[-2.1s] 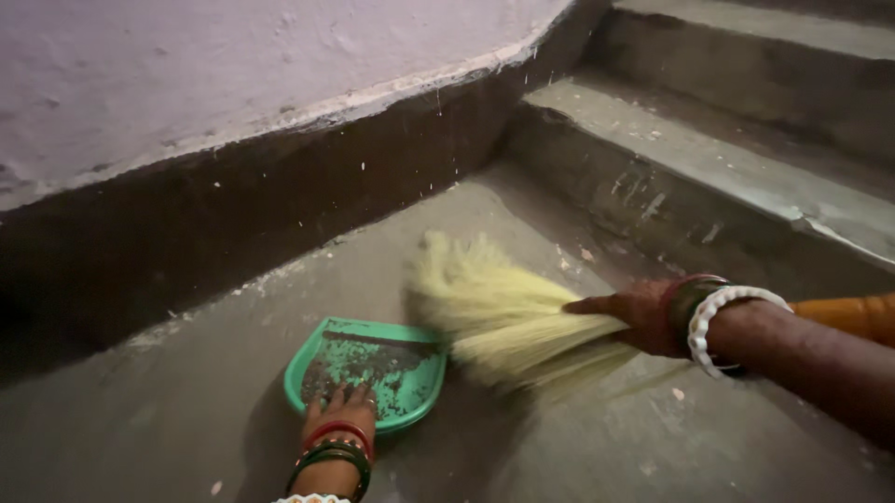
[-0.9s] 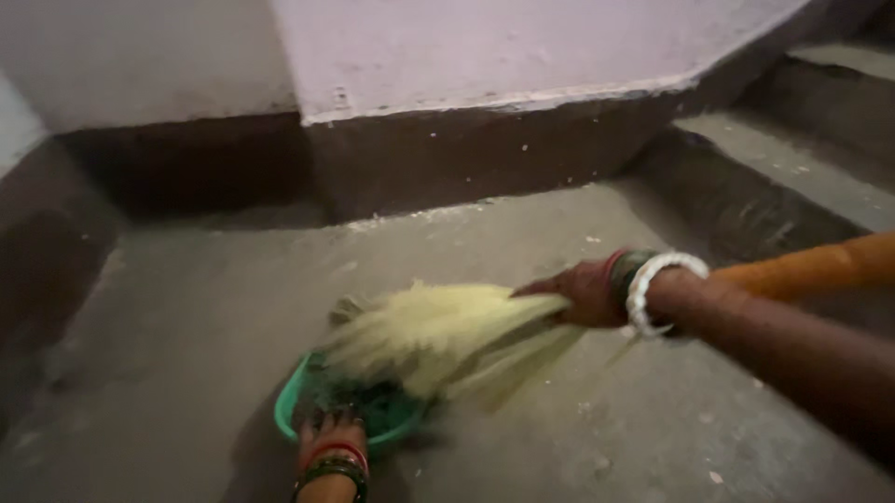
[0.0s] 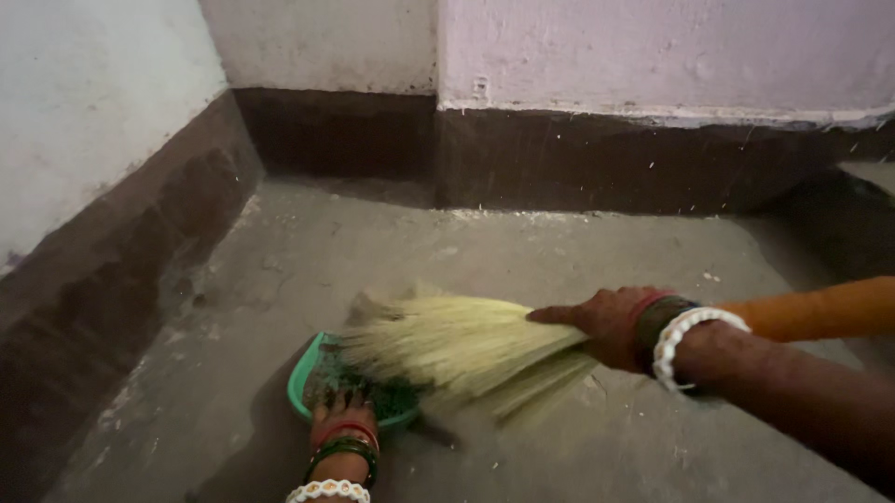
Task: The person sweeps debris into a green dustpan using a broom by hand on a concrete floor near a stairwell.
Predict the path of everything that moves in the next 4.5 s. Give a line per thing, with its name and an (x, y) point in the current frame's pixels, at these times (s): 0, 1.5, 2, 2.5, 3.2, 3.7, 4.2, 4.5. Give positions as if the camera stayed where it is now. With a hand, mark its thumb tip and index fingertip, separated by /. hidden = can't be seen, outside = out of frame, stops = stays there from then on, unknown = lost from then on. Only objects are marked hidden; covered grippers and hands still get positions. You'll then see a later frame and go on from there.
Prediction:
yellow-bristled broom with orange handle: (489, 344) (715, 254) (691, 327) (757, 267) (736, 346) outside (857, 371) outside
green plastic dustpan: (352, 383) (479, 348) (532, 357) (559, 355) (578, 355) (646, 370) (666, 362) (716, 383)
left hand: (370, 426)/(365, 402) (478, 388)/(477, 358) (532, 405)/(533, 374) (552, 412)/(555, 366) (574, 409)/(573, 377) (639, 415)/(638, 382) (653, 407)/(659, 372) (703, 433)/(702, 399)
right hand: (579, 340)/(538, 317) (798, 270)/(754, 238) (762, 367)/(724, 322) (830, 314)/(812, 264) (835, 409)/(809, 354) outside outside outside

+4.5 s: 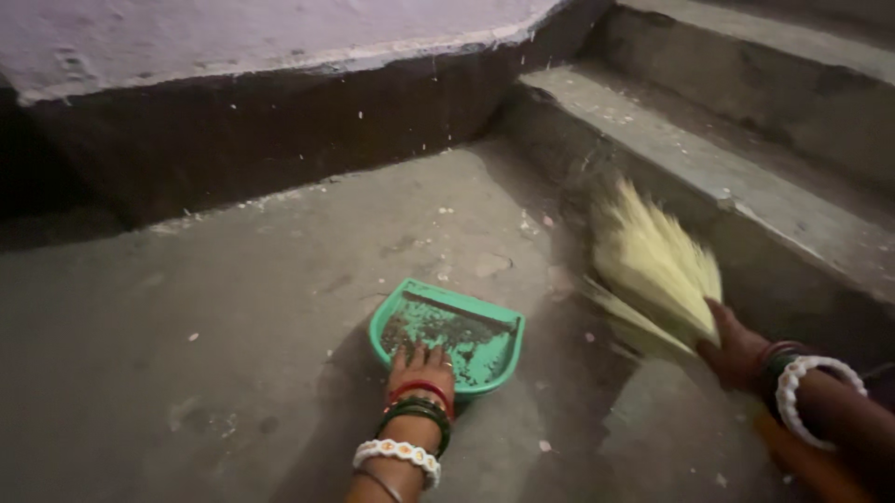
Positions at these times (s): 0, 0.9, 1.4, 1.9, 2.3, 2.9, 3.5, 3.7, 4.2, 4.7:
yellow-bristled broom with orange handle: (668, 282) (714, 336) (543, 370) (451, 298) (254, 428) (284, 310) (134, 352) (253, 317) (125, 433) (447, 283)
green plastic dustpan: (447, 334) (484, 347) (411, 356) (226, 413) (124, 469) outside outside outside outside (197, 431)
left hand: (441, 392)/(442, 354) (463, 395)/(478, 360) (434, 386)/(442, 373) (223, 479)/(230, 429) outside/(159, 493) outside outside outside outside outside/(228, 474)
right hand: (693, 343)/(704, 296) (741, 403)/(755, 356) (624, 449)/(614, 389) (484, 358)/(485, 309) (359, 462)/(339, 391) (333, 331)/(318, 295) (249, 354)/(234, 308) (302, 344)/(281, 297) (255, 421)/(222, 364) (490, 315)/(489, 276)

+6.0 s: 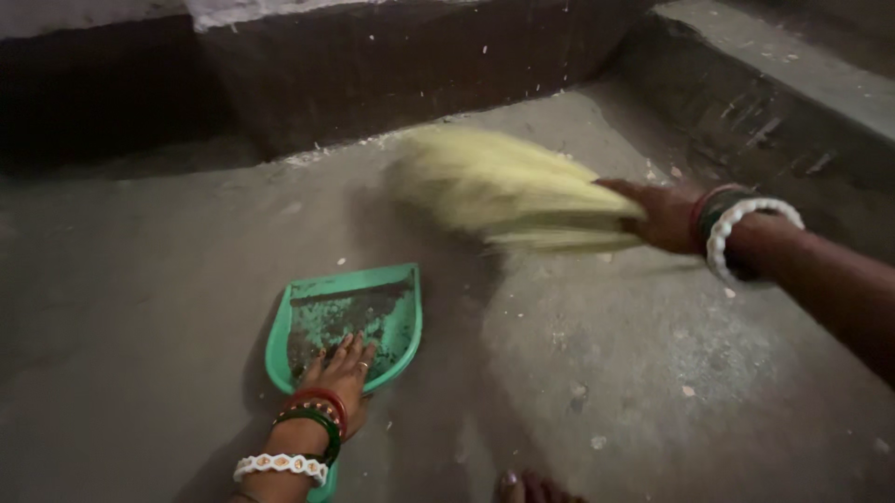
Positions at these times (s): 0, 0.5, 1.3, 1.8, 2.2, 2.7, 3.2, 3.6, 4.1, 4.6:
yellow-bristled broom with orange handle: (538, 196) (471, 261) (414, 236) (284, 238) (304, 283) (249, 265) (333, 267) (304, 237) (478, 218) (432, 170)
green plastic dustpan: (347, 327) (302, 358) (239, 376) (195, 398) (144, 422) (128, 425) (180, 392) (184, 382) (302, 328) (312, 322)
left hand: (354, 401)/(369, 348) (301, 433)/(330, 382) (261, 429)/(275, 391) (213, 446)/(230, 410) (184, 462)/(199, 428) (177, 466)/(189, 429) (202, 450)/(211, 412) (215, 437)/(224, 396) (323, 388)/(327, 344) (334, 372)/(338, 344)
right hand: (615, 226)/(598, 188) (532, 305)/(510, 264) (459, 263)/(438, 230) (389, 241)/(348, 200) (357, 305)/(334, 271) (327, 251)/(299, 208) (404, 317)/(366, 266) (407, 252)/(373, 192) (527, 277)/(503, 219) (513, 224)/(501, 167)

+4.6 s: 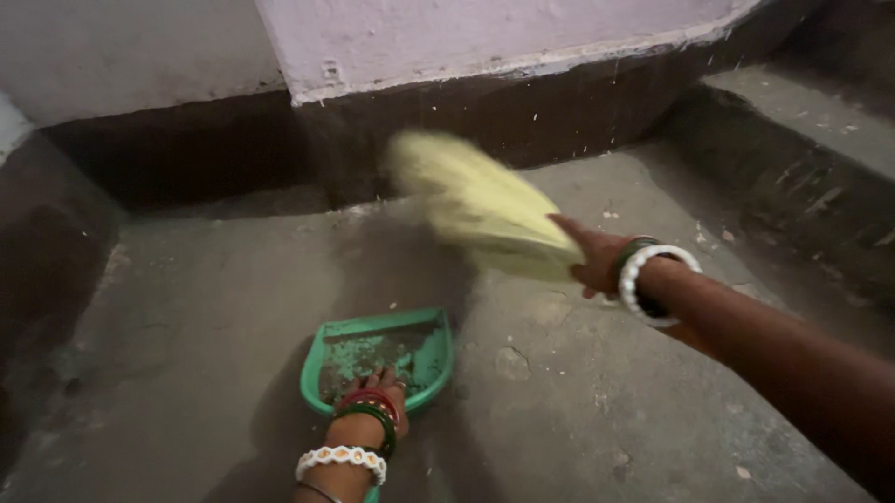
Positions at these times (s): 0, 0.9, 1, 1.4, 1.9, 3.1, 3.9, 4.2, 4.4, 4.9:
yellow-bristled broom with orange handle: (503, 224) (597, 231) (639, 218) (595, 284) (562, 226) (607, 283) (719, 248) (613, 286) (569, 316) (722, 216)
green plastic dustpan: (379, 356) (445, 343) (446, 342) (447, 338) (388, 360) (412, 352) (460, 326) (468, 335) (449, 341) (443, 315)
left hand: (397, 406)/(400, 379) (463, 407)/(462, 365) (462, 410)/(465, 362) (465, 391)/(465, 357) (415, 424)/(409, 382) (429, 418)/(432, 371) (465, 387)/(473, 349) (462, 392)/(479, 359) (449, 400)/(468, 367) (421, 367)/(450, 344)
right hand: (580, 276)/(567, 223) (680, 298)/(641, 244) (716, 297)/(677, 241) (677, 365)/(617, 311) (641, 299)/(596, 241) (667, 364)/(630, 305) (765, 309)/(739, 257) (679, 379)/(632, 317) (669, 383)/(610, 323) (759, 280)/(732, 228)

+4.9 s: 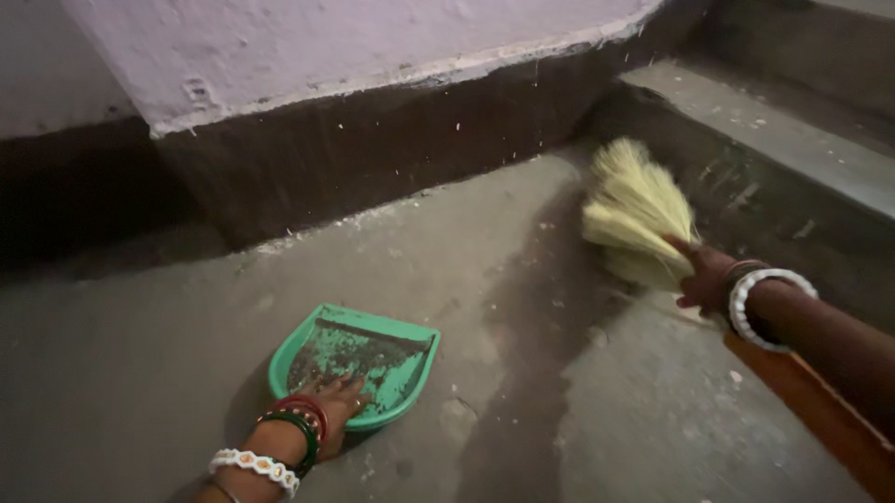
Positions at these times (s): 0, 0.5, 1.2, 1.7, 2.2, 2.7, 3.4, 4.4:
yellow-bristled broom with orange handle: (643, 224) (478, 320) (500, 259) (513, 238) (393, 340) (381, 298) outside (259, 491)
green plastic dustpan: (355, 363) (342, 338) (353, 321) (305, 336) (219, 447) (168, 491) outside outside
left hand: (330, 433)/(367, 396) (336, 392)/(362, 364) (334, 379)/(362, 351) (294, 395)/(325, 356) outside/(241, 470) outside outside outside
right hand: (686, 290)/(655, 234) (585, 366)/(535, 324) (555, 331)/(519, 284) (610, 300)/(561, 249) (479, 408)/(420, 363) (499, 371)/(439, 305) outside outside/(321, 475)

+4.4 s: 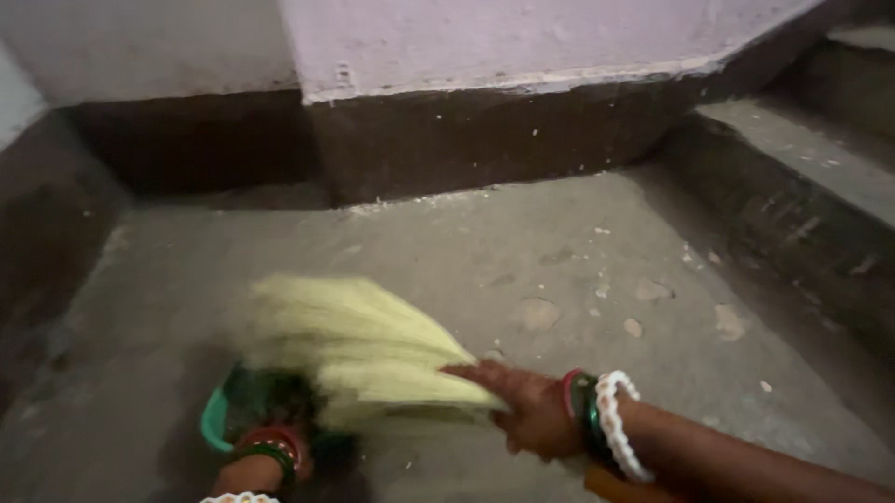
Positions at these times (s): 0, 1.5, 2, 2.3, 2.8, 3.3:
yellow-bristled broom with orange handle: (399, 363) (642, 288) (467, 351) (473, 264) (391, 396) (361, 268)
green plastic dustpan: (268, 411) (427, 354) (332, 398) (277, 417) (253, 468) (178, 491)
left hand: (297, 466)/(324, 417) (432, 411)/(444, 381) (348, 454)/(358, 423) (287, 482)/(302, 443) outside/(291, 487) outside
right hand: (497, 428)/(442, 364) (687, 351)/(661, 296) (576, 398)/(508, 355) (562, 321)/(503, 270) (492, 466)/(428, 407) (452, 314)/(398, 271)

